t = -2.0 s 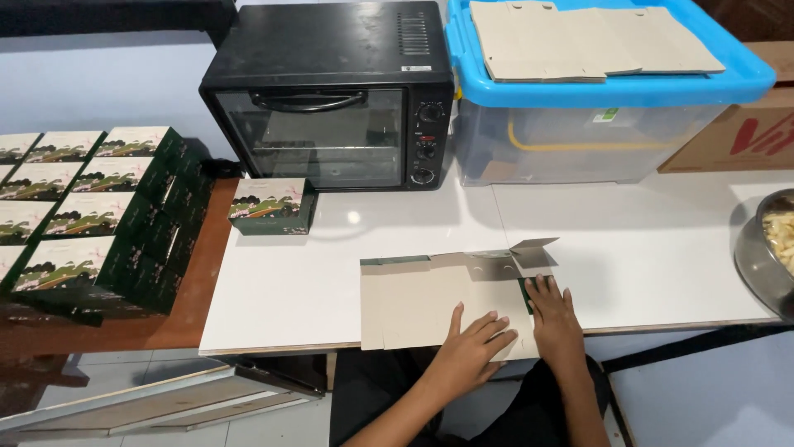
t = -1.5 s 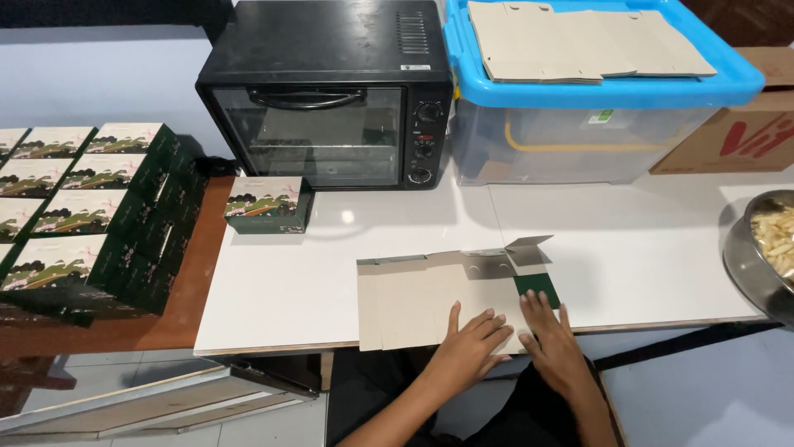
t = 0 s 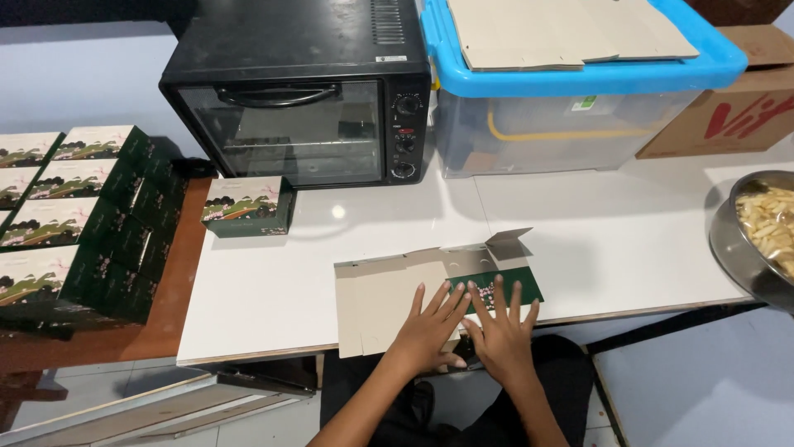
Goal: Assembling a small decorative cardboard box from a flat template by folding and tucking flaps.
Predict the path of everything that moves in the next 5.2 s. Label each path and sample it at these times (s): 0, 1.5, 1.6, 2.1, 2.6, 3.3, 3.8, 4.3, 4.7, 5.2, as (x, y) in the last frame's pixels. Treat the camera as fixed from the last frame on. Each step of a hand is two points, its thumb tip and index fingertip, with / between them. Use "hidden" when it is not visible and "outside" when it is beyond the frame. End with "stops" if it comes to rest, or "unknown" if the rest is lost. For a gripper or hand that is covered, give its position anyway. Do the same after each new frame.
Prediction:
left hand: (464, 365)/(469, 296) (429, 350)/(445, 306) (395, 349)/(439, 311) (416, 321)/(429, 294) (407, 314)/(403, 298) (370, 327)/(371, 319) (439, 354)/(423, 309) (455, 339)/(443, 294) (414, 364)/(413, 322) (398, 332)/(402, 299)
right hand: (464, 322)/(472, 286) (472, 295)/(471, 266) (473, 295)/(470, 266) (448, 305)/(470, 268) (450, 302)/(468, 267) (449, 302)/(467, 270) (440, 300)/(451, 269) (447, 296)/(452, 265) stops

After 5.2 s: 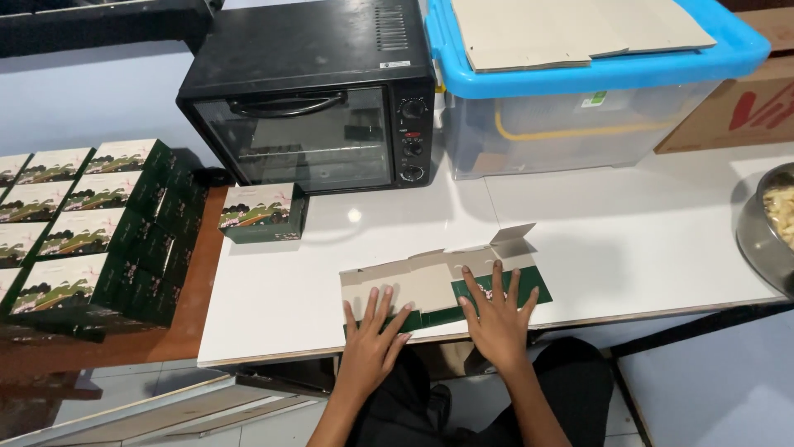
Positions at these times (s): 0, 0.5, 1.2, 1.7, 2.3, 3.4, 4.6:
green and beige cardboard box template: (440, 291) (439, 288) (442, 280) (445, 279) (467, 302) (453, 296) (442, 296)
left hand: (409, 335)/(412, 303) (409, 312)/(405, 281) (412, 303)/(410, 271) (440, 297)/(421, 257) (442, 306)/(453, 268) (435, 344)/(451, 311) (400, 334)/(418, 311)
right hand: (462, 301)/(465, 269) (457, 309)/(467, 272) (447, 302)/(468, 266) (456, 311)/(461, 280) (521, 366)/(545, 333) (432, 422)/(447, 371) (461, 388)/(464, 347)

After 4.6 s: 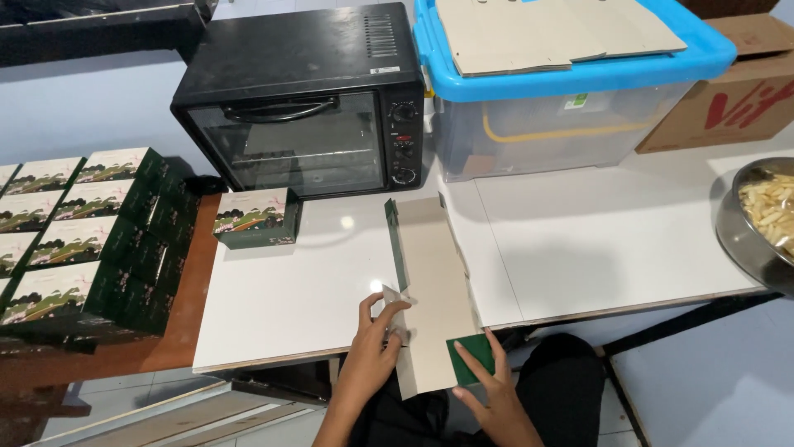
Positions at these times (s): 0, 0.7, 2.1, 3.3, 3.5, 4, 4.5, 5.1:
green and beige cardboard box template: (434, 294) (440, 293) (454, 281) (454, 283) (454, 278) (448, 276) (447, 277) (449, 284)
left hand: (394, 332)/(410, 309) (412, 355)/(399, 333) (436, 338)/(437, 317) (436, 341)/(438, 329) (443, 341)/(446, 322) (443, 344)/(442, 330) (431, 344)/(430, 332) (431, 342)/(430, 335)
right hand: (455, 386)/(457, 345) (493, 344)/(493, 317) (446, 347)/(456, 323) (449, 362)/(452, 337) (460, 357)/(457, 335) (458, 351)/(458, 331) (446, 369)/(442, 333) (440, 369)/(443, 329)

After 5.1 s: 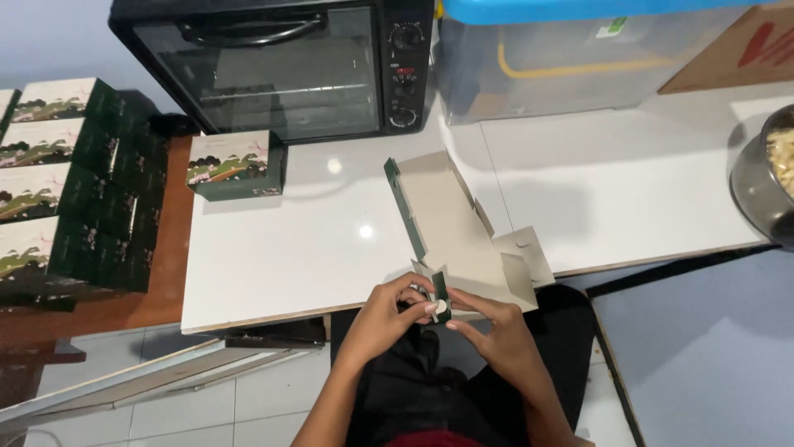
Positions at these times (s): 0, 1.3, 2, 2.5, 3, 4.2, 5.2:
green and beige cardboard box template: (457, 241) (473, 227) (474, 234) (467, 228) (468, 226) (453, 226) (456, 219)
left hand: (438, 303)/(436, 295) (445, 299)/(448, 282) (436, 281)/(415, 247) (422, 277)/(420, 265) (410, 264)/(406, 245) (443, 296)/(450, 286) (452, 274)/(456, 275)
right hand: (445, 329)/(448, 287) (449, 309)/(456, 271) (448, 307)/(444, 273) (419, 294)/(419, 250) (428, 305)/(413, 274) (469, 305)/(478, 292) (455, 287)/(462, 285)

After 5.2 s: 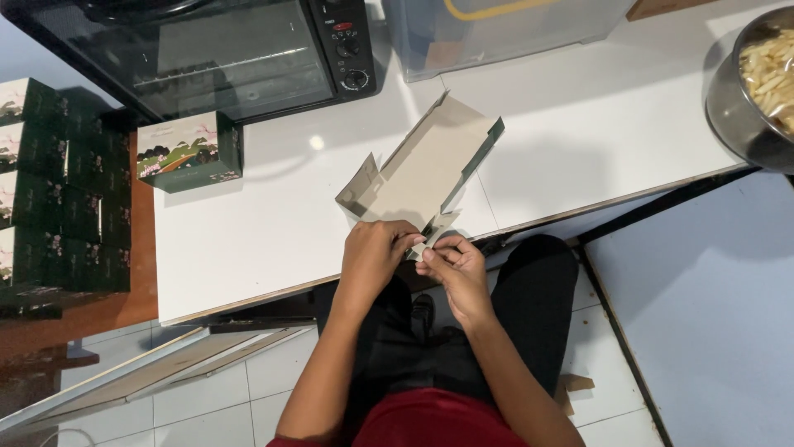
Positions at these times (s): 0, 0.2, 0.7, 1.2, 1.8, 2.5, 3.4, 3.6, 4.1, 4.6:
green and beige cardboard box template: (418, 181) (418, 180) (419, 178) (434, 195) (436, 196) (424, 166) (419, 172) (419, 174) (419, 180) (425, 183)
left hand: (417, 237)/(422, 238) (418, 240)/(424, 239) (420, 246)/(422, 229) (427, 247)/(422, 237) (412, 222)/(391, 177) (408, 208)/(393, 171) (407, 227)/(395, 191) (410, 221)/(375, 178) (385, 210)/(382, 209) (376, 214)/(382, 210)
right hand: (426, 250)/(435, 247) (424, 250)/(432, 247) (415, 238)/(433, 231) (469, 244)/(465, 257) (476, 236)/(494, 181) (460, 168)/(461, 152) (390, 204)/(385, 207) (387, 203)/(384, 206) (388, 206)/(385, 203) (398, 210)/(393, 203)

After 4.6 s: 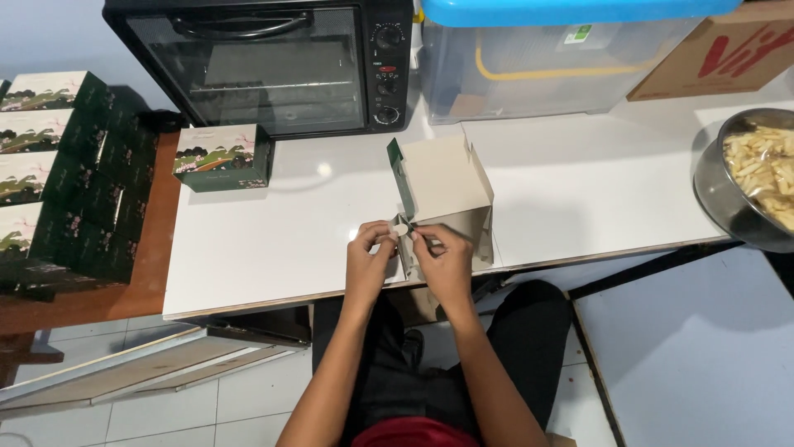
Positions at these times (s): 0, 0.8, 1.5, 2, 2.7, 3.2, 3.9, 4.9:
green and beige cardboard box template: (444, 212) (457, 215) (456, 208) (451, 213) (438, 229) (437, 238) (446, 239) (450, 229)
left hand: (395, 235)/(400, 233) (401, 233)/(409, 240) (414, 240)/(410, 237) (415, 247)/(412, 249) (384, 234)/(387, 217) (421, 231)/(423, 205) (479, 260)/(468, 284) (455, 265)/(460, 266)
right hand: (417, 234)/(413, 227) (418, 234)/(411, 237) (418, 236)/(413, 238) (420, 245)/(412, 239) (408, 265)/(403, 245) (464, 293)/(486, 268) (451, 294)/(476, 268) (463, 277)/(466, 269)

